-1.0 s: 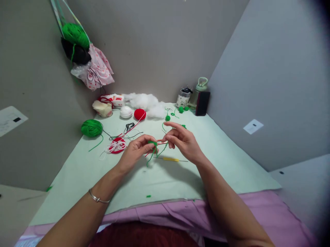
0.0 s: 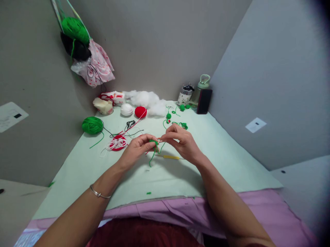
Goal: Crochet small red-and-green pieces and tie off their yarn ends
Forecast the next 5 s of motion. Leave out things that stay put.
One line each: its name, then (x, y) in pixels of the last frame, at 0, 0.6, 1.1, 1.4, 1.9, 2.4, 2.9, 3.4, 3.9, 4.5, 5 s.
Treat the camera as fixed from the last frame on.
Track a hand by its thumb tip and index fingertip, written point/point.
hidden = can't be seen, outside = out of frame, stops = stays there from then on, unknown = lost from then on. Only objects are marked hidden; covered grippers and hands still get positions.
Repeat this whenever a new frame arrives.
small green and red crochet piece with yarn tails: (155, 143) (154, 143) (155, 145) (154, 144) (151, 144) (152, 146) (151, 149) (149, 149) (155, 147) stops
small metal yarn needle: (158, 139) (157, 140) (154, 142) (155, 142) (154, 141) (155, 141) (172, 128) (203, 112) (187, 121) (163, 141) (163, 142)
left hand: (156, 142)/(158, 143) (156, 141)/(155, 141) (157, 144)/(154, 143) (156, 141)/(153, 141) (155, 142)/(152, 142) (154, 146)/(150, 144) (155, 151)/(151, 148) (153, 153)/(150, 151) (157, 149)/(156, 146) (158, 149)/(159, 146) (158, 149)/(159, 147)
right hand: (164, 139)/(159, 141) (159, 140)/(159, 141) (159, 143)/(154, 144) (157, 145)/(155, 143) (156, 143)/(154, 142) (156, 140)/(156, 145) (173, 126)/(175, 130) (202, 110)/(202, 116) (189, 120)/(188, 120) (167, 143)/(164, 145) (167, 144)/(164, 147)

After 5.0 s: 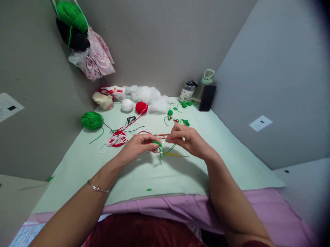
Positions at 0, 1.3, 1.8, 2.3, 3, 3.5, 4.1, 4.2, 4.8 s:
small metal yarn needle: (164, 139) (156, 137) (155, 141) (189, 116) (174, 132) (164, 138) (163, 138) (162, 138) (160, 140)
left hand: (159, 145)/(160, 143) (158, 142)/(155, 141) (158, 144)/(153, 143) (157, 149)/(154, 147) (160, 146)/(159, 142) stops
right hand: (168, 140)/(166, 143) (159, 139)/(157, 139) (158, 143)/(155, 144) (189, 114)/(192, 118) (176, 132)/(175, 133) (167, 138)/(164, 140) (167, 139)/(163, 140) (166, 139)/(163, 140) (163, 141)/(161, 142)

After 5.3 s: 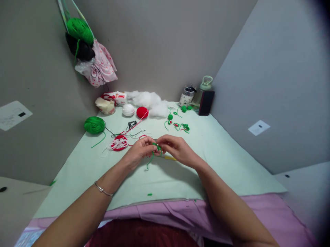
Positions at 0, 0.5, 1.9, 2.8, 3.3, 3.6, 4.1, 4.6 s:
small metal yarn needle: (156, 143) (163, 141) (161, 141) (160, 142) (159, 142) (160, 141) (161, 141) (220, 113)
left hand: (160, 147)/(155, 145) (158, 155)/(155, 151) (158, 146)/(157, 145) (158, 148)/(158, 147) (158, 146)/(158, 146) (158, 145)/(156, 145) (161, 150)/(158, 151) (160, 151)/(157, 150)
right hand: (160, 145)/(156, 146) (164, 136)/(164, 139) (167, 140)/(163, 143) (165, 143)/(162, 145) (161, 143)/(159, 143) (164, 142)/(161, 142) (164, 142)/(162, 144) (217, 111)/(217, 117)

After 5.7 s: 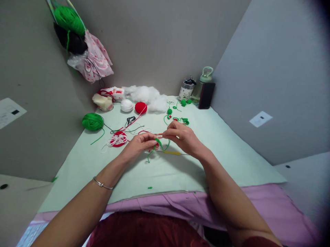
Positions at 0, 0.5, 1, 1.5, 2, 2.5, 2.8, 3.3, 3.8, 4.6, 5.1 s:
small metal yarn needle: (161, 136) (160, 137) (157, 137) (162, 134) (198, 109) (161, 134) (160, 135) (160, 135) (159, 138) (158, 137) (155, 140)
right hand: (166, 135)/(163, 138) (165, 136)/(163, 139) (162, 137)/(157, 138) (163, 132)/(162, 133) (199, 107)/(199, 109) (166, 133)/(163, 136) (165, 134)/(162, 136) (165, 135)/(162, 137) (161, 138)/(159, 140) (158, 139)/(159, 138) (157, 142)/(155, 143)

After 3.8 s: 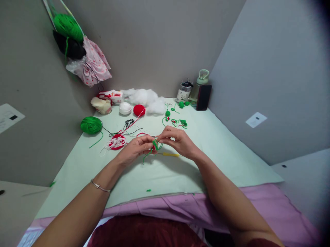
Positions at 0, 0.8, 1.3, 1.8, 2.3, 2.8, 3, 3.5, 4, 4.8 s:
small metal yarn needle: (157, 140) (156, 139) (153, 143) (164, 130) (212, 107) (159, 136) (155, 138) stops
left hand: (155, 144)/(157, 144) (154, 143)/(155, 143) (157, 146)/(155, 147) (158, 147)/(154, 149) (157, 146)/(155, 145) (153, 139)/(154, 140) (153, 139)/(154, 140) (153, 138)/(154, 140) (153, 138)/(153, 140) (153, 138)/(152, 137)
right hand: (159, 140)/(157, 142) (156, 141)/(156, 141) (155, 144)/(153, 145) (164, 130)/(164, 133) (216, 103)/(216, 108) (163, 135)/(160, 136) (160, 140)/(157, 140) (160, 140)/(157, 141) (158, 140)/(156, 142) (157, 140)/(153, 141)

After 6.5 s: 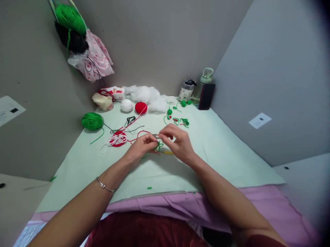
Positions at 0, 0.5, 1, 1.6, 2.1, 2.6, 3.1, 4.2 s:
small green and red crochet piece with yarn tails: (157, 145) (156, 145) (153, 141) (152, 140) (154, 141) (154, 143) (157, 149) (152, 142)
small metal yarn needle: (159, 136) (213, 106) (161, 135) (159, 136) (158, 137) (155, 137) (162, 131) (157, 140)
left hand: (161, 144)/(156, 144) (159, 143)/(156, 143) (156, 137)/(157, 139) (155, 137)/(156, 137) (157, 139)/(157, 139) (158, 139)/(156, 140) (162, 145)/(158, 146) (156, 138)/(154, 138)
right hand: (162, 132)/(162, 137) (209, 104)/(208, 110) (165, 134)/(162, 136) (163, 137)/(160, 138) (160, 138)/(158, 140) (157, 139)/(154, 137) (163, 130)/(162, 132) (157, 141)/(155, 141)

